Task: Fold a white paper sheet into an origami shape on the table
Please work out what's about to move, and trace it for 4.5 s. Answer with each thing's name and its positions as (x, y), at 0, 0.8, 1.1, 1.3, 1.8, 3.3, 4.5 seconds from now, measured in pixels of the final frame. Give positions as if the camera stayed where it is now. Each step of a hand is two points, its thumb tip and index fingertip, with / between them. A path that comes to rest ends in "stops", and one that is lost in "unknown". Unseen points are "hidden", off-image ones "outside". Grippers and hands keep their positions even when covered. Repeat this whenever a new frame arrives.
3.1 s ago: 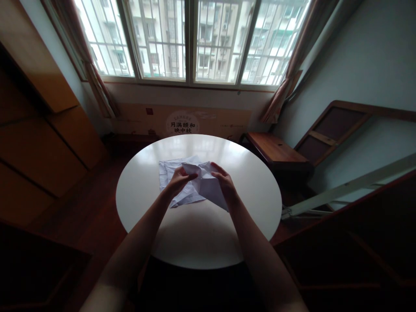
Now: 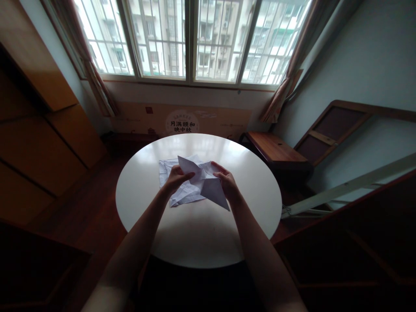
white origami paper sheet: (203, 180) (195, 182) (200, 182) (201, 182) (201, 194) (187, 171) (161, 153)
stack of creased white paper: (171, 179) (171, 179) (171, 179) (171, 179) (171, 179) (171, 179) (153, 155)
left hand: (195, 175)/(192, 170) (187, 168)/(188, 164) (189, 174)/(191, 168) (190, 176)/(191, 167) (192, 186)/(196, 174) (202, 183)/(196, 172) (174, 164)/(174, 158)
right hand: (213, 173)/(211, 163) (207, 179)/(203, 168) (214, 176)/(210, 164) (212, 176)/(207, 167) (208, 174)/(204, 176) (202, 181)/(200, 175) (205, 175)/(205, 171)

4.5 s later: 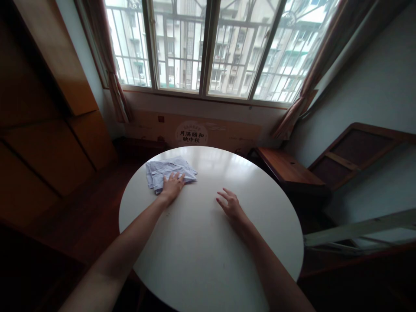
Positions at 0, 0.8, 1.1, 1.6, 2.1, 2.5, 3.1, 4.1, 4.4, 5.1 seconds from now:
white origami paper sheet: (173, 172) (172, 173) (172, 173) (172, 173) (172, 173) (172, 173) (172, 171) (215, 201) stops
left hand: (184, 182)/(185, 175) (197, 196)/(193, 205) (197, 194)/(192, 203) (207, 205)/(202, 190) unknown
right hand: (217, 199)/(217, 193) (235, 195)/(241, 203) (235, 194)/(241, 203) (221, 199)/(229, 189) unknown

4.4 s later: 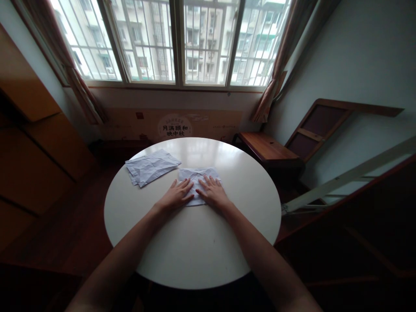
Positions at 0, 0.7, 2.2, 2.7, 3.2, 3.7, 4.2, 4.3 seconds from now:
white origami paper sheet: (198, 185) (199, 187) (199, 190) (199, 190) (198, 176) (197, 185) (195, 179) (195, 180)
left hand: (194, 195)/(194, 183) (180, 183)/(179, 178) (182, 184)/(181, 182) (183, 188)/(182, 179) (184, 180)/(183, 177) (176, 183)/(185, 180) (184, 183)/(181, 186) (183, 183)/(182, 180)
right hand: (197, 189)/(199, 179) (214, 183)/(219, 176) (213, 184)/(219, 180) (212, 180)/(213, 171) (217, 174)/(218, 172) (215, 183)/(211, 183) unknown

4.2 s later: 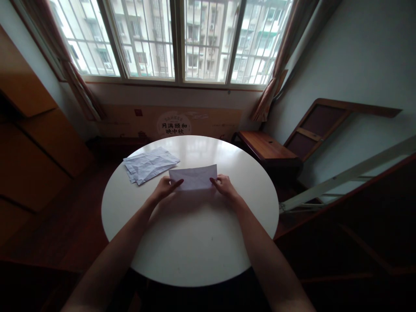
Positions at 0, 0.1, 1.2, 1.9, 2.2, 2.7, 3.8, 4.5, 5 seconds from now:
white origami paper sheet: (194, 178) (194, 179) (195, 178) (192, 182) (193, 183) (194, 185) (190, 182) (183, 179) (184, 180)
left hand: (182, 182)/(180, 184) (182, 181)/(180, 179) (186, 188)/(187, 183) (191, 195)/(193, 186) (191, 196)/(193, 187) (192, 202)/(195, 192) (190, 190)/(194, 187) (188, 192)/(191, 189) (179, 175)/(175, 167)

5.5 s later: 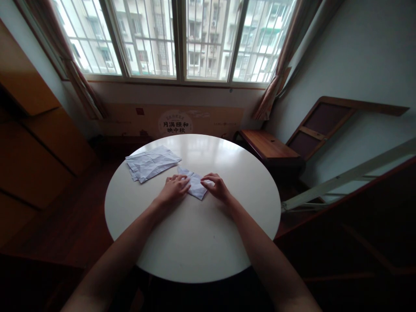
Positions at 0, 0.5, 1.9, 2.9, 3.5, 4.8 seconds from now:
right hand: (201, 184)/(200, 182) (199, 192)/(197, 186) (204, 183)/(201, 177) (214, 179)/(214, 185) (201, 186)/(198, 185) (202, 185)/(200, 182)

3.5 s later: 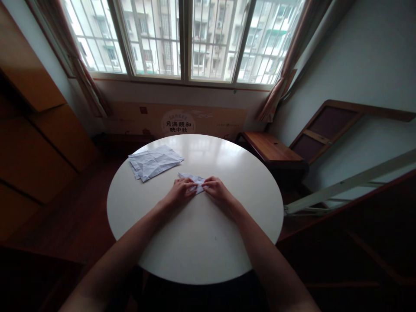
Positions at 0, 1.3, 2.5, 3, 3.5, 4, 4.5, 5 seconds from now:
white origami paper sheet: (196, 183) (198, 183) (201, 169) (201, 172) (200, 176) (200, 178) (194, 174) (203, 187)
left hand: (197, 191)/(199, 186) (194, 192)/(198, 185) (190, 175)/(190, 172) (190, 175)/(194, 178) (191, 177)/(192, 174) (192, 179)/(192, 178) (188, 173)/(183, 167) (195, 193)/(199, 186)
right hand: (203, 187)/(201, 185) (205, 185)/(203, 183) (210, 176)/(210, 175) (202, 184)/(200, 183) (199, 187)/(200, 189) (200, 188)/(199, 188) (204, 178)/(205, 179) (211, 180)/(208, 177)

